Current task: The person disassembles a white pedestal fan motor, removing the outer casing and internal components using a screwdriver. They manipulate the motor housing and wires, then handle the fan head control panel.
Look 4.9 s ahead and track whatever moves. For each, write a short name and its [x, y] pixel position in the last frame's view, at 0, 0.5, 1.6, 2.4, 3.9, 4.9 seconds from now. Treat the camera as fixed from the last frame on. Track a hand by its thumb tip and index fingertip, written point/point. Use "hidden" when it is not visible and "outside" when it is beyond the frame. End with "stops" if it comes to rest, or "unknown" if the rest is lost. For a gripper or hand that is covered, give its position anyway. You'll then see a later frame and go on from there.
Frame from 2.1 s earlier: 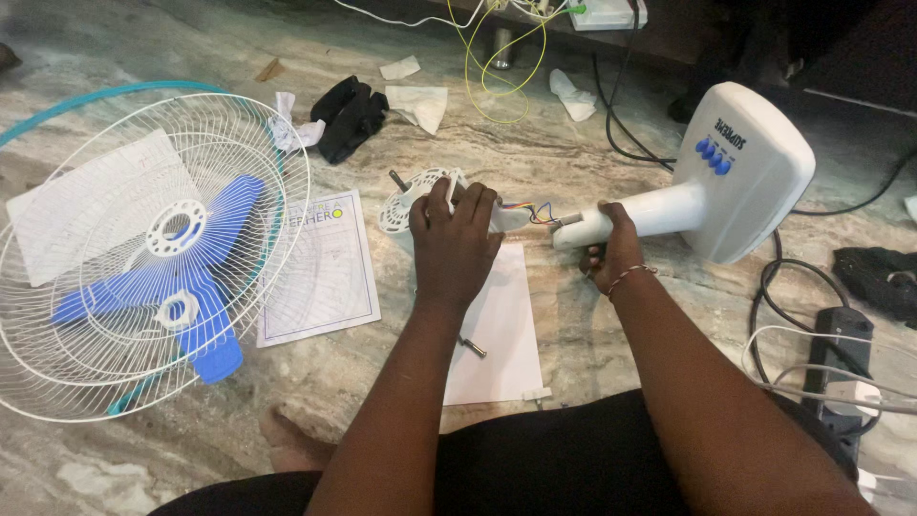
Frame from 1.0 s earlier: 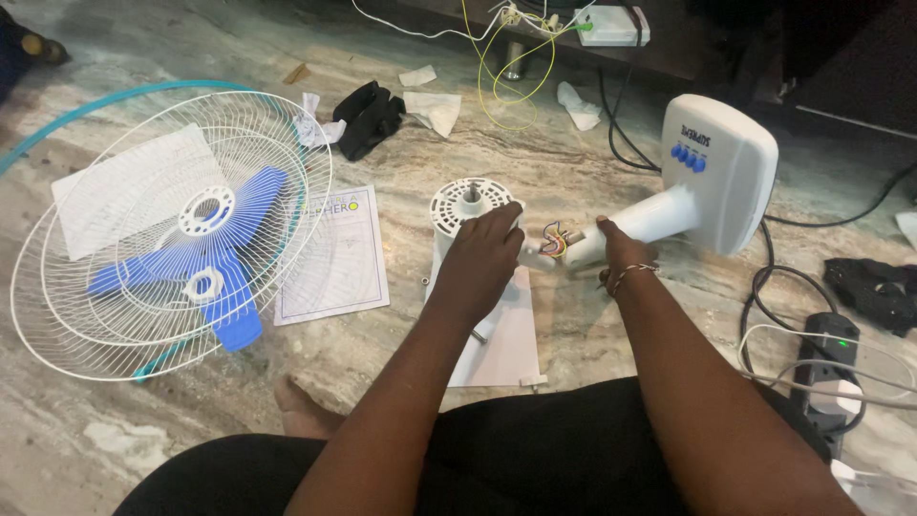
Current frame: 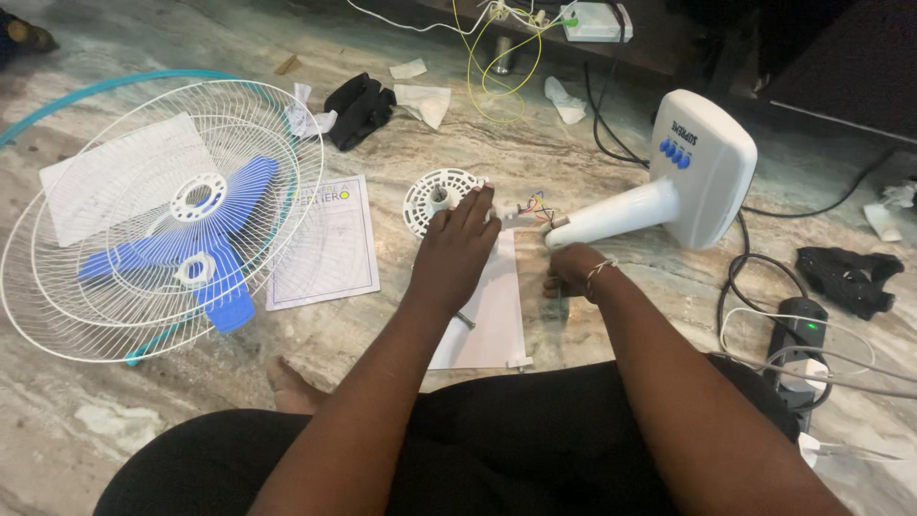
white fan motor housing: [447, 218] [453, 217] [478, 215] [477, 217] [487, 215] [469, 190]
small white plastic knob: hidden hidden hidden hidden [434, 227] [455, 235]
green-handled screwdriver: [550, 291] [541, 304] [493, 271] [493, 271] [493, 271] hidden
left hand: [477, 244]/[491, 219] [484, 250]/[507, 219] [504, 247]/[439, 176] [501, 249]/[432, 178] [435, 236]/[436, 221] [454, 237]/[453, 228]
right hand: [549, 264]/[547, 262] [520, 269]/[522, 257] [524, 206]/[526, 217] [501, 200]/[517, 218] [526, 199]/[542, 202] [465, 245]/[490, 172]

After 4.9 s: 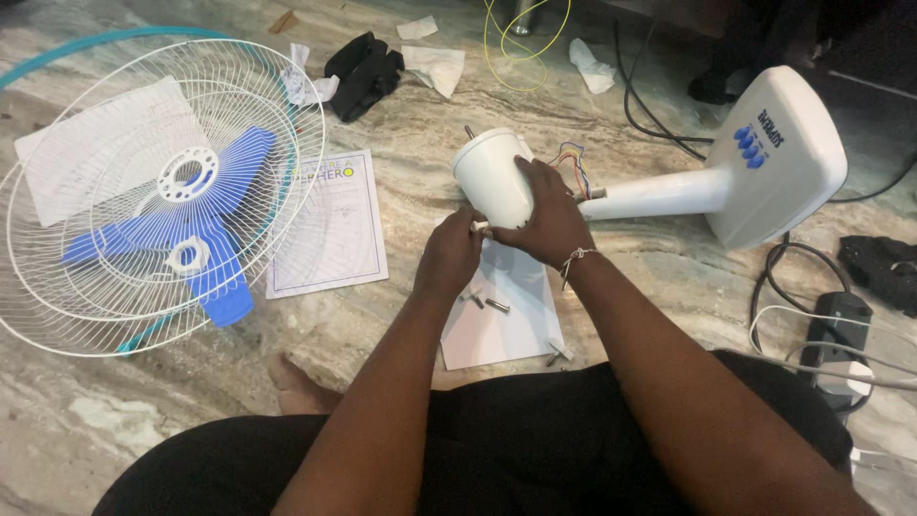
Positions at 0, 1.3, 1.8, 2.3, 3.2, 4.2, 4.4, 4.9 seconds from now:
white fan motor housing: [497, 176] [499, 176] [499, 176] [499, 177] [502, 174] [503, 161] [498, 153] [494, 157]
small white plastic knob: [480, 226] [489, 225] [489, 224] [486, 226] [491, 219] [504, 186] [509, 178] [522, 157]
left hand: [479, 229]/[478, 218] [492, 230]/[480, 225] [486, 219]/[485, 239] [493, 228]/[480, 229] [489, 221]/[480, 239] [501, 205]/[491, 195] [502, 180]/[488, 179] [505, 155]/[479, 183]
right hand: [491, 237]/[520, 156] [498, 234]/[523, 156] [500, 235]/[524, 157] [496, 235]/[522, 159] [502, 230]/[536, 159] [515, 191]/[536, 145] [519, 173]/[537, 146] [517, 169]/[530, 147]

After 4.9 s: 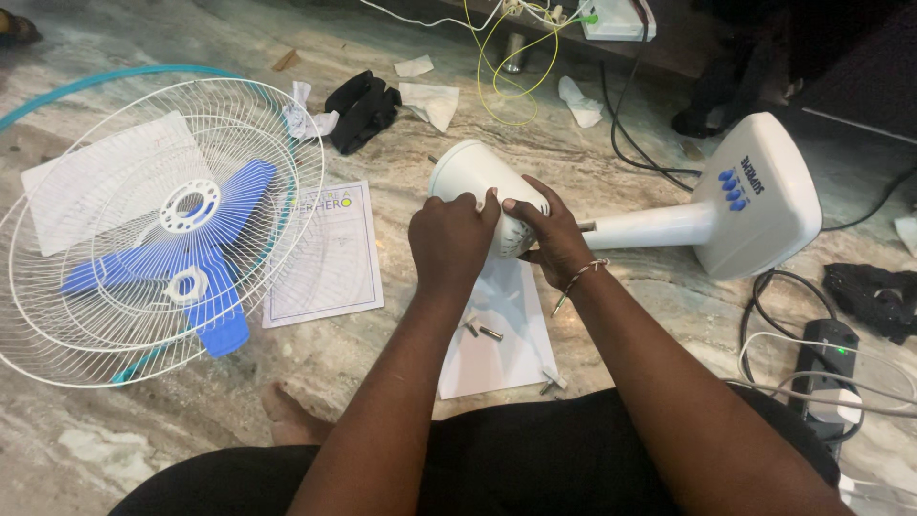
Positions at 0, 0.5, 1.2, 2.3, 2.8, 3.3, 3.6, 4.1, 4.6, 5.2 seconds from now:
white fan motor housing: [486, 192] [508, 184] [481, 196] [476, 207] [471, 208] stops
small white plastic knob: [507, 203] [520, 183] [520, 183] [500, 203] stops
left hand: [496, 191]/[472, 217] [511, 212]/[469, 212] [507, 213]/[446, 202] [478, 215]/[441, 196] [472, 210]/[442, 198] [473, 211]/[441, 197] [474, 211]/[443, 197] [472, 212]/[445, 196] [469, 217]/[441, 194] [463, 215]/[436, 192]
right hand: [507, 204]/[521, 180] [551, 176]/[525, 186] [518, 201]/[498, 218] [493, 209]/[492, 195] [490, 195]/[499, 192] [502, 208]/[490, 196] [494, 203]/[507, 206] [507, 208]/[497, 190] [492, 195]/[507, 215] [484, 203]/[506, 215]

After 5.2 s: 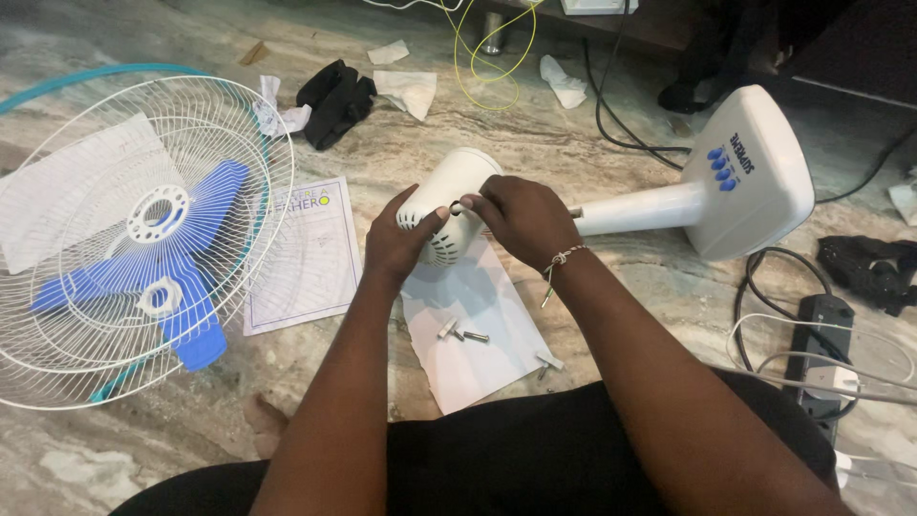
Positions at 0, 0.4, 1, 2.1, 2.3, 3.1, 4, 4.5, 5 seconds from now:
right hand: [466, 200]/[490, 212] [465, 210]/[477, 193] [472, 187]/[490, 220] [472, 184]/[489, 223] [462, 199]/[479, 193] [481, 179]/[497, 225] [474, 204]/[481, 196] [467, 196]/[490, 210] [470, 203]/[494, 209]

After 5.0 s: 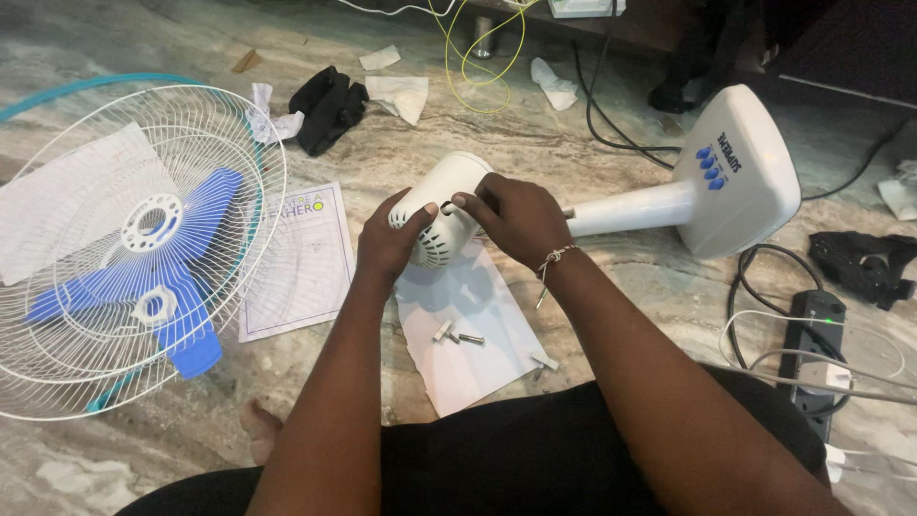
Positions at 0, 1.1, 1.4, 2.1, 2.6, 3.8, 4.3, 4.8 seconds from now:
right hand: [461, 206]/[486, 211] [462, 208]/[475, 197] [465, 199]/[473, 194] [463, 213]/[461, 189] [466, 215]/[462, 176] [463, 212]/[462, 190] [459, 210]/[471, 194] [463, 213]/[458, 185]

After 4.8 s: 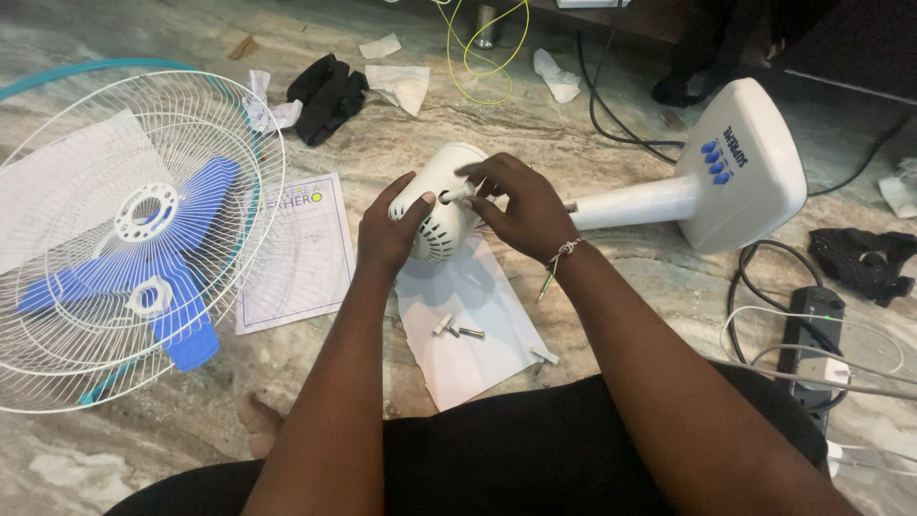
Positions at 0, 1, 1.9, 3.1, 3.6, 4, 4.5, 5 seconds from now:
white fan motor housing: [441, 199] [443, 200] [445, 201] [467, 228] [459, 226] [463, 221] [475, 214] [476, 212]
small white plastic knob: [458, 192] [472, 184] [477, 303] [451, 299] stops
left hand: [433, 199]/[415, 178] [432, 199]/[414, 180] [431, 200]/[413, 180] [428, 212]/[410, 197] [414, 214]/[401, 185] [420, 207]/[408, 175] [431, 208]/[428, 181] [432, 206]/[426, 182]
right hand: [466, 206]/[461, 177] [482, 173]/[489, 173] [476, 294]/[481, 291] [475, 200]/[484, 222] [456, 226]/[477, 195] [458, 242]/[483, 180] [469, 259]/[506, 181] [469, 264]/[511, 181]

